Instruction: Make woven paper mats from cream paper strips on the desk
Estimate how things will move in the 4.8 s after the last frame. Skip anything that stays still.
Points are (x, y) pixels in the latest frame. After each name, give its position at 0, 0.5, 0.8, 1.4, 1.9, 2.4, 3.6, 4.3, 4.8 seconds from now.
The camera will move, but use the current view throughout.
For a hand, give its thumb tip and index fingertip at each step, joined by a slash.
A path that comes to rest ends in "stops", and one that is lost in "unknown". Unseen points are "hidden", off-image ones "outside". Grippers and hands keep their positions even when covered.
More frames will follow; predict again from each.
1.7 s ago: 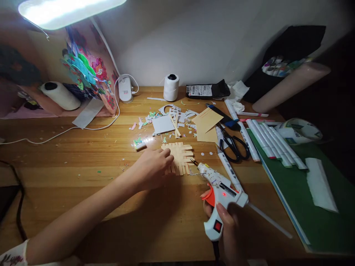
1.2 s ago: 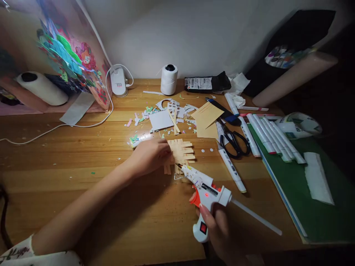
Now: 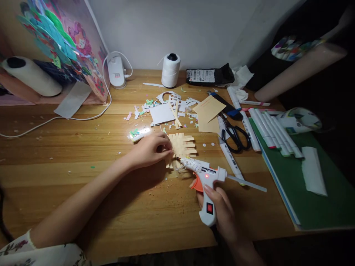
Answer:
white and orange hot glue gun: (207, 178) (229, 188) (226, 188) (232, 187) (229, 188) (215, 184) (221, 181) (233, 186) (244, 186)
woven cream paper mat: (178, 149) (179, 148) (179, 149) (182, 146) (182, 146) (182, 145) stops
left hand: (172, 151)/(172, 154) (176, 155)/(172, 161) (176, 158)/(172, 159) (183, 164)/(179, 156) (182, 156)/(180, 154) (183, 151)/(184, 152) (186, 157)/(184, 156) (183, 156)/(180, 157) (191, 163)/(188, 155)
right hand: (203, 184)/(195, 184) (223, 194)/(208, 188) (219, 194)/(207, 187) (225, 192)/(212, 189) (221, 194)/(211, 188) (211, 189)/(205, 181) (216, 187)/(207, 184) (226, 189)/(216, 189) (237, 189)/(220, 189)

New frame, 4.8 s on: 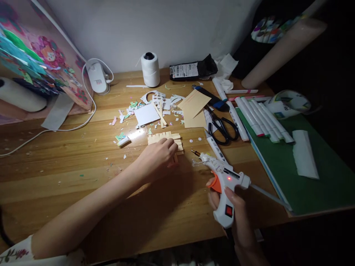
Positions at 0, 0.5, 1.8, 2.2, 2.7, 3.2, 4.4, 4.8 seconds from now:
white and orange hot glue gun: (227, 180) (226, 181) (229, 185) (216, 185) (192, 186) (189, 185) (210, 185) (210, 187)
woven cream paper mat: (169, 143) (169, 142) (157, 154) (157, 154) (155, 154) (154, 155) (155, 154) (156, 152)
left hand: (177, 161)/(174, 154) (172, 157)/(173, 156) (142, 167)/(150, 173) (162, 175)/(155, 165) (152, 160)/(152, 162) (150, 160)/(150, 163) (155, 168)/(155, 170) (165, 170)/(158, 169)
right hand: (221, 183)/(207, 184) (221, 186)/(210, 185) (223, 189)/(208, 188) (209, 191)/(200, 190) (186, 194)/(186, 191) (183, 193)/(181, 188) (204, 193)/(193, 185) (204, 195)/(195, 191)

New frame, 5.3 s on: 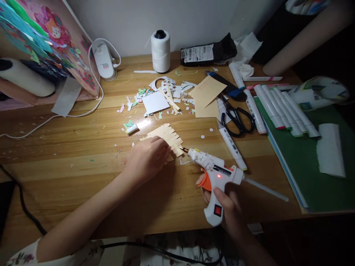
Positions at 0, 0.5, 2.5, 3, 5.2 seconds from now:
white and orange hot glue gun: (217, 177) (201, 172) (232, 176) (209, 169) (160, 184)
left hand: (167, 149)/(165, 153) (164, 144)/(164, 146) (180, 152)/(173, 146) (169, 139)/(169, 141) (145, 210)/(148, 205)
right hand: (210, 184)/(201, 180) (197, 179)/(193, 173) (226, 181)/(211, 178) (203, 176)/(199, 172) (152, 211)/(144, 205)

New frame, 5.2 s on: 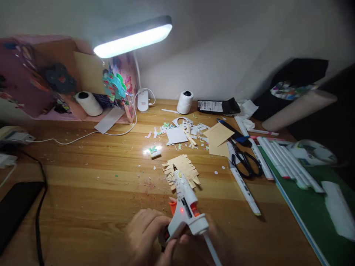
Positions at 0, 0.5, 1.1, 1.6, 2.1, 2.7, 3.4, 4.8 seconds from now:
white and orange hot glue gun: (185, 209) (92, 161) (94, 158) stops
woven cream paper mat: (181, 171) (181, 171) (182, 172) (182, 173) (185, 174) (188, 172) (190, 187) (193, 188)
left hand: (169, 235)/(174, 229) (78, 178)/(81, 176) (174, 163)/(172, 156) (185, 168)/(179, 170) (183, 170)/(177, 174) (183, 170)/(178, 174) (192, 182)/(184, 193) (193, 181)/(182, 193)
right hand: (182, 234)/(173, 227) (199, 168)/(200, 159) (193, 177)/(193, 163) (192, 178)/(196, 169) (200, 176)/(203, 184) (207, 172)/(205, 174) (202, 183)/(204, 180) (200, 179)/(208, 184)

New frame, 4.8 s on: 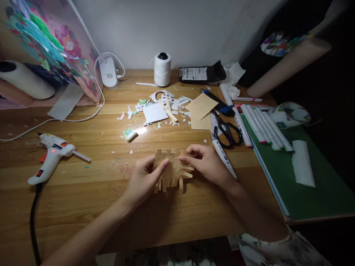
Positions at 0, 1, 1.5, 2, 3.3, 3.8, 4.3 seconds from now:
woven cream paper mat: (172, 168) (169, 165) (167, 161) (168, 162) (166, 158) (152, 149) (167, 159)
left hand: (169, 162)/(158, 175) (166, 159)/(159, 170) (164, 157)/(158, 168) (165, 158)/(159, 168) (162, 154)/(161, 160) (149, 145)/(149, 147) (163, 154)/(164, 156)
right hand: (178, 157)/(186, 161) (185, 154)/(184, 150) (182, 153)/(183, 154) (182, 158)/(187, 162) (177, 157)/(175, 157) (187, 146)/(187, 151) (170, 162)/(168, 158)

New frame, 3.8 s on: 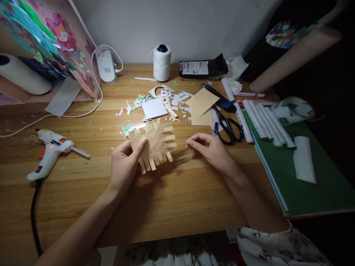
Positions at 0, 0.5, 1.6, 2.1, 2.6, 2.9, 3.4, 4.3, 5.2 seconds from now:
woven cream paper mat: (151, 145) (166, 155) (165, 154) (165, 154) (165, 154) (164, 154) (164, 154) (150, 144) (143, 137)
left hand: (148, 141)/(148, 143) (162, 150)/(163, 152) (160, 150)/(159, 155) (159, 148)/(160, 152) (160, 150)/(159, 157) (159, 149)/(159, 156) (159, 149)/(159, 158) (146, 142)/(146, 150) (136, 136)/(139, 138)
right hand: (186, 142)/(187, 147) (169, 158)/(167, 154) (170, 168)/(168, 155) (169, 163)/(169, 160) (168, 163)/(164, 156) (170, 168)/(166, 156) (170, 165)/(165, 155) (173, 165)/(174, 158) (208, 129)/(204, 129)

